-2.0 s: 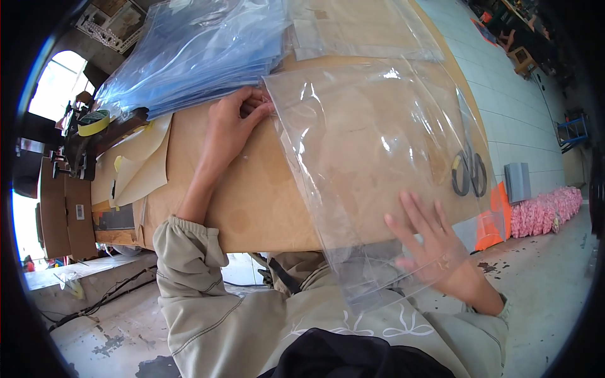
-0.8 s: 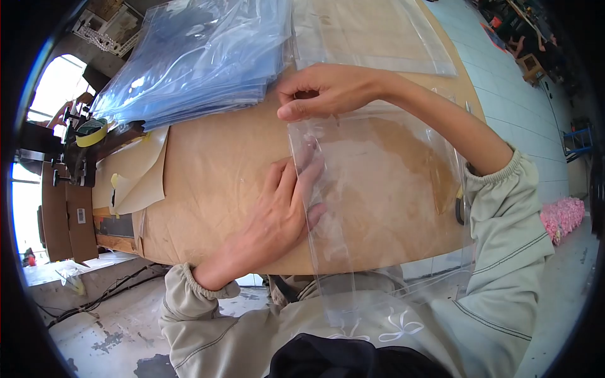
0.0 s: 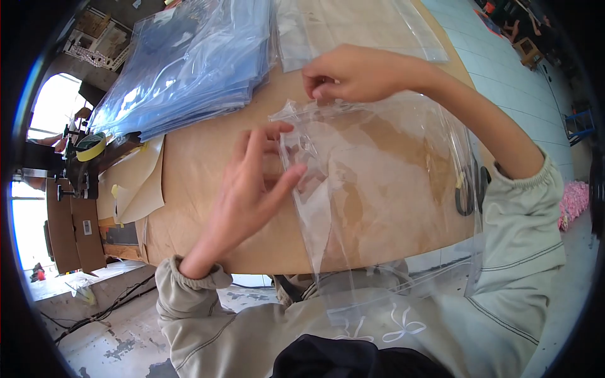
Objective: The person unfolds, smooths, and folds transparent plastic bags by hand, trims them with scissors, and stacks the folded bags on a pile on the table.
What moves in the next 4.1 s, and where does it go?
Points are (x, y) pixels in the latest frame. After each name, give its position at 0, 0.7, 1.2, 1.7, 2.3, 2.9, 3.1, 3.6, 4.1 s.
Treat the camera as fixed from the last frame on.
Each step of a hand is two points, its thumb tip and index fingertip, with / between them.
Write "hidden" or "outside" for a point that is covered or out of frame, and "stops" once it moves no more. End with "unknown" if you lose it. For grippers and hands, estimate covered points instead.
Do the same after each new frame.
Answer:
clear plastic bag: (383, 194) (384, 186) (381, 184) (377, 186) (367, 180) (368, 182) (366, 183) (366, 177) (374, 188)
left hand: (300, 167)/(289, 127) (297, 111)/(287, 107) (271, 114)/(270, 110) (284, 141)/(258, 122) (260, 131)/(236, 91) (284, 131)/(260, 93) (287, 134)/(258, 97) (291, 136)/(271, 94) (277, 124)/(270, 104)
right hand: (312, 94)/(314, 92) (349, 95)/(351, 90) (349, 81)/(353, 83) (341, 84)/(340, 80) (296, 86)/(295, 86) (286, 92)/(283, 91) (286, 94)/(283, 96) (288, 78)/(286, 80) (282, 117)/(283, 85)

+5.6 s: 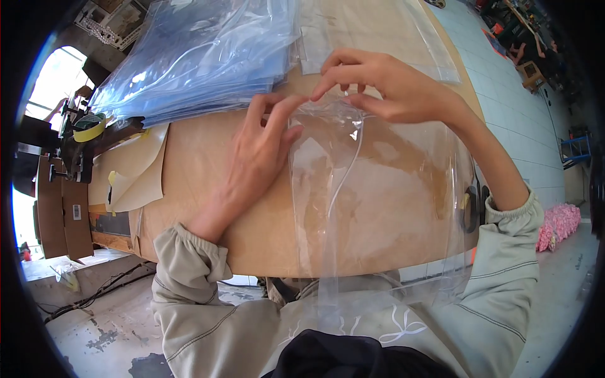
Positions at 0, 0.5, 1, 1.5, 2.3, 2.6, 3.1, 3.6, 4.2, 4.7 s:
clear plastic bag: (380, 200) (389, 195) (386, 192) (382, 185) (376, 198) (358, 201) (362, 221) (383, 228) (372, 234) (381, 240)
left hand: (292, 130)/(300, 101) (326, 178)/(339, 129) (329, 182)/(336, 133) (326, 182)/(334, 134) (279, 108)/(282, 110) (243, 102)/(258, 105) (237, 116)/(252, 116) (296, 165)/(297, 134) (295, 184)/(288, 171) (290, 127)/(280, 155)
right hand: (356, 100)/(328, 103) (333, 84)/(325, 90) (332, 81)/(337, 83) (328, 78)/(334, 83) (317, 90)/(298, 85) (346, 114)/(334, 87) (381, 141)/(387, 131) (341, 180)/(358, 125) (343, 188)/(361, 175) (317, 185)/(334, 174)

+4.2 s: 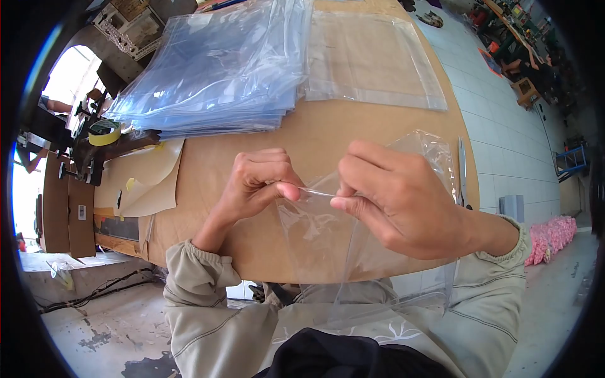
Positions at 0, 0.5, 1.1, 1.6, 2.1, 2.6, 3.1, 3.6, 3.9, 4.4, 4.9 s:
clear plastic bag: (364, 241) (371, 248) (370, 253) (360, 240) (345, 244) (326, 232) (328, 236) (326, 237) (328, 231) (321, 221) (323, 221)
left hand: (303, 201)/(296, 190) (299, 154)/(290, 177) (299, 189)/(290, 176) (269, 170)/(267, 174) (241, 178)/(227, 187) (233, 177)/(242, 143) (322, 179)/(320, 163) (378, 138)/(381, 121) (380, 128)/(382, 115) (371, 109)/(375, 96) (376, 104)/(379, 94)
right hand: (342, 204)/(356, 195) (321, 202)/(335, 194) (335, 200)/(357, 197) (403, 197)/(393, 168) (438, 191)/(448, 182) (426, 139)/(400, 138) (409, 141)/(386, 137) (394, 107)/(388, 121) (387, 104)/(380, 112) (375, 108)/(365, 93) (374, 103)/(369, 100)

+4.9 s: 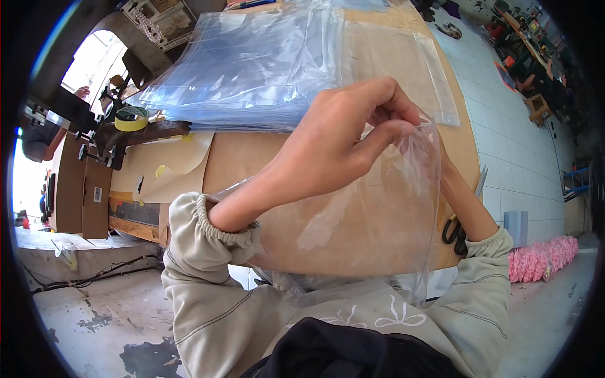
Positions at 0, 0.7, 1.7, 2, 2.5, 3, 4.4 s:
clear plastic bag: (348, 217) (345, 221) (340, 233) (341, 231) (323, 241) (213, 272) hidden
left hand: (403, 126)/(406, 117) (395, 127)/(399, 119) (394, 152)/(396, 142) (393, 150)/(394, 139) (346, 190)/(334, 177) (148, 268)/(149, 273) (252, 269)/(251, 263)
right hand: (396, 118)/(392, 115) (397, 128)/(388, 121) (402, 132)/(403, 135) (403, 133)/(400, 131) (382, 155)/(377, 158) (425, 117)/(430, 114) (466, 170)/(473, 146)

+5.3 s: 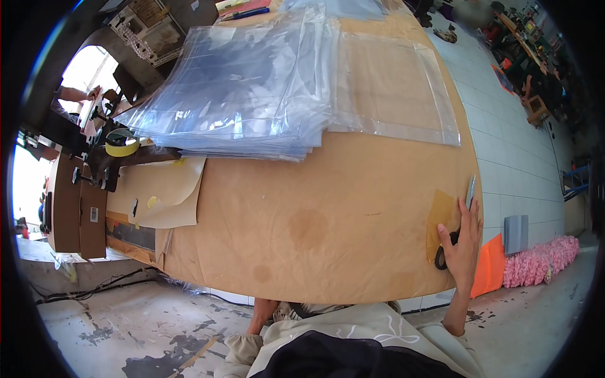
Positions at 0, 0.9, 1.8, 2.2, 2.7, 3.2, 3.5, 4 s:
left hand: (281, 289)/(279, 281) (165, 292)/(168, 293) (223, 126)/(222, 95) (209, 93)/(196, 74) (216, 103)/(202, 81) (219, 101)/(204, 80) (301, 158)/(311, 111) (298, 170)/(321, 135)
right hand: (440, 229)/(463, 200) (468, 223)/(466, 177) (298, 38)/(328, 29) (237, 79)/(268, 32) unknown

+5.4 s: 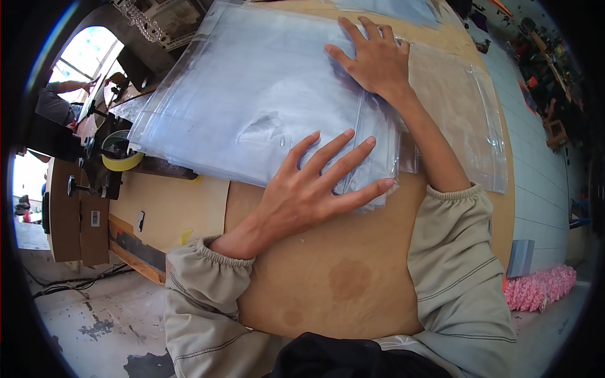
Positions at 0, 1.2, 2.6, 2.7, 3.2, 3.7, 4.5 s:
stack of bluish transparent plastic bags: (269, 96) (269, 96) (276, 95) (280, 94) (286, 89) (322, 93) (388, 104)
flat clear plastic bags: (456, 115) (468, 115) (362, 96) (363, 93) hidden hidden hidden
left hand: (349, 194)/(385, 182) (344, 200)/(391, 177) (167, 46)/(165, 70) (177, 49)/(181, 76) (186, 52)/(199, 84) (207, 45)/(213, 60) (290, 78)/(290, 96)
right hand: (330, 51)/(345, 20) (509, 92)/(502, 92) (432, 86)/(431, 72) (438, 84)/(432, 65) (410, 78)/(407, 58) (443, 87)/(414, 85) (500, 125)/(475, 118)

